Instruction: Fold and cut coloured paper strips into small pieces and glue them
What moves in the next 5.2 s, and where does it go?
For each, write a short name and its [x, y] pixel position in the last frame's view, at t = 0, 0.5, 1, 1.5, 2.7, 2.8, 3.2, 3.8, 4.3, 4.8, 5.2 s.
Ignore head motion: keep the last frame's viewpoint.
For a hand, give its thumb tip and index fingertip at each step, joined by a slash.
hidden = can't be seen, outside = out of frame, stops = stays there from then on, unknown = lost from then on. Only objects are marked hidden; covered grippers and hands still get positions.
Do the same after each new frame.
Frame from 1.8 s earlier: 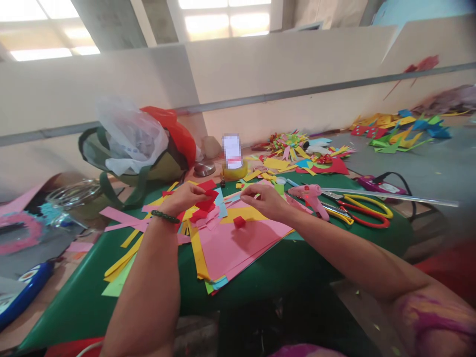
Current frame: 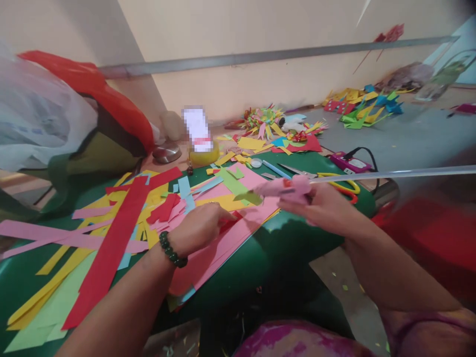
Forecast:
pink hot glue gun: [290, 188] [278, 198] [266, 207] [265, 209] [263, 210] [264, 210] [269, 211] [281, 176] [286, 179] stops
small red paper piece: [231, 219] [227, 225] [226, 224] [227, 224] [226, 225] [226, 225] [227, 225] [218, 190] [233, 207] [241, 213] [243, 209]
left hand: [224, 224]/[238, 225] [223, 223]/[237, 224] [224, 225]/[229, 233] [222, 226]/[222, 238] [224, 227]/[224, 238] [224, 226]/[227, 236] [225, 228]/[229, 235] [221, 196]/[216, 199] [239, 214]/[229, 221] [244, 208]/[238, 220] [244, 212]/[244, 219]

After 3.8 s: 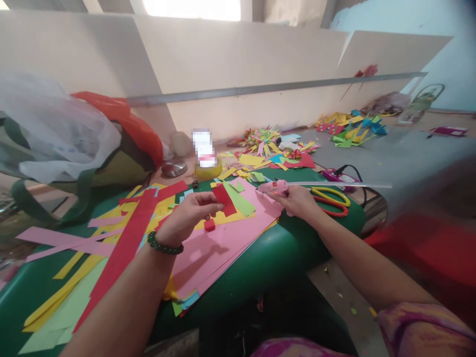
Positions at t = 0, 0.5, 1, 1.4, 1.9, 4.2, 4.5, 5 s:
small red paper piece: [224, 200] [236, 214] [243, 219] stops
small red paper piece: hidden hidden hidden hidden hidden hidden [224, 222] [233, 228]
left hand: [225, 206]/[221, 209] [241, 222]/[232, 228] [245, 216]/[240, 228] [245, 220]/[245, 227] [246, 222]/[246, 229] unknown
right hand: [268, 191]/[281, 204] [272, 220]/[267, 217] [249, 227]/[247, 230] [245, 217]/[253, 219] [245, 215]/[253, 218] [245, 189]/[235, 188] [226, 183]/[222, 183] [241, 220]/[238, 213]

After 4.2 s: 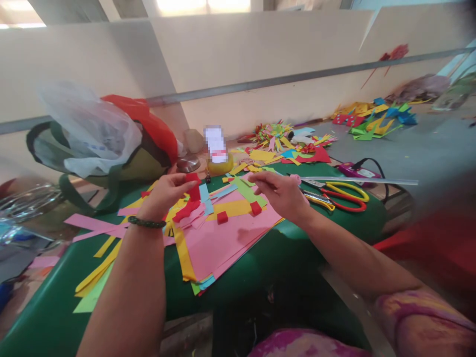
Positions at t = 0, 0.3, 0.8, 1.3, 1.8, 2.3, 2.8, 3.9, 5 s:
pink hot glue gun: [295, 182] [295, 182] [295, 182] [290, 185] [289, 211] [274, 217] [275, 218] [282, 183] [283, 181]
small red paper piece: hidden [237, 213] [245, 219] [249, 229] [249, 229] [248, 230] [248, 230] [226, 193] [246, 219]
right hand: [257, 182]/[247, 181] [239, 176]/[235, 175] [254, 212]/[250, 206] [287, 191]/[296, 194] [283, 223]/[303, 234] [272, 231]/[299, 242] [272, 234]/[303, 243] [273, 188]/[287, 202] [253, 202]/[260, 210]

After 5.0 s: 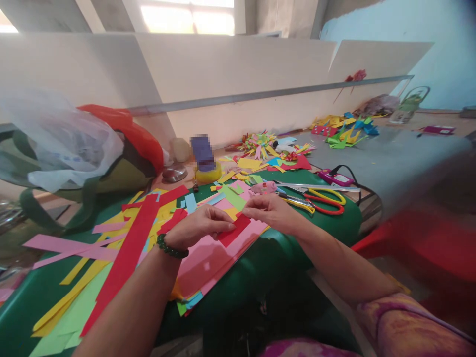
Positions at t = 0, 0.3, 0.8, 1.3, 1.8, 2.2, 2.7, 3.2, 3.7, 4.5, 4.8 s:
small red paper piece: [234, 229] [236, 229] [234, 230] [235, 229] [235, 214] [239, 213] [241, 212] [242, 212] [241, 212] [244, 220] [242, 219]
left hand: [240, 228]/[232, 235] [240, 229]/[232, 237] [239, 227]/[232, 234] [239, 227]/[233, 232] [239, 212]/[230, 211] [243, 214]/[235, 215] [245, 217]/[246, 223] [244, 216]/[246, 220] [244, 216]/[245, 219] [247, 224]/[248, 227] [250, 227]/[247, 223]
right hand: [241, 212]/[248, 219] [245, 207]/[255, 214] [254, 204]/[260, 215] [269, 196]/[275, 209] [265, 233]/[259, 230] [244, 223]/[238, 227] [244, 209]/[249, 214] [243, 212]/[249, 215] [242, 213]/[247, 216] [244, 214]/[252, 200] [242, 214]/[251, 201]

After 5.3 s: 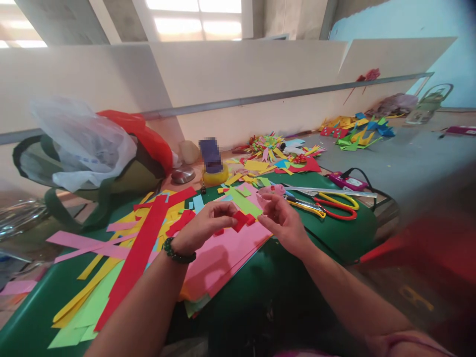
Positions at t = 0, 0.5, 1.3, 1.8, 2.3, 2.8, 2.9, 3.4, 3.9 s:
pink hot glue gun: [276, 191] [276, 191] [276, 191] [276, 191] [276, 191] [276, 191] [276, 191] [290, 221] [267, 233]
small red paper piece: hidden hidden hidden [185, 219] [183, 224] [222, 217] [242, 239] [237, 247] [237, 246]
left hand: [240, 223]/[237, 223] [240, 217]/[238, 222] [205, 216]/[197, 218] [187, 220]/[179, 220] [181, 216]/[176, 220] [229, 214]/[220, 220] [248, 233]/[236, 237] [238, 246]/[230, 252] [236, 244]/[226, 261]
right hand: [257, 215]/[261, 199] [276, 224]/[274, 223] [269, 233]/[263, 227] [263, 235]/[257, 232] [264, 236]/[258, 233] [289, 199]/[295, 198] [273, 205]/[280, 202] [281, 231]/[271, 233] [261, 247]/[272, 252]

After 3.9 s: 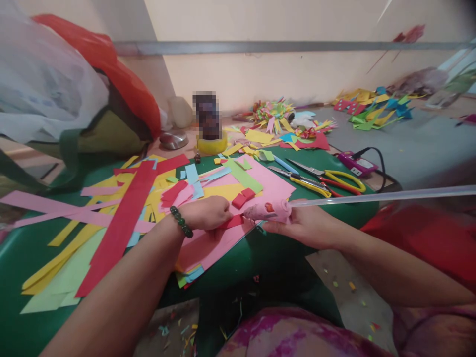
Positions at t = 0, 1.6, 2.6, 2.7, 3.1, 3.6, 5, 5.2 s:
pink hot glue gun: [271, 210] [284, 168] [297, 165] stops
small red paper piece: [233, 221] [213, 163] [243, 175] [243, 174] [249, 183] [251, 187] [248, 207] [248, 207]
left hand: [232, 218]/[220, 236] [219, 156]/[206, 166] [246, 178]/[238, 177] [247, 180]/[241, 181] [251, 190]/[250, 194] [253, 194]/[256, 200] [175, 195]/[169, 194] [174, 187]/[165, 187]
right hand: [261, 223]/[269, 229] [269, 170]/[284, 190] [247, 193]/[240, 194] [247, 188]/[245, 190] [251, 180]/[258, 183] [251, 180]/[260, 184] [248, 185]/[253, 184] [261, 176]/[259, 178]

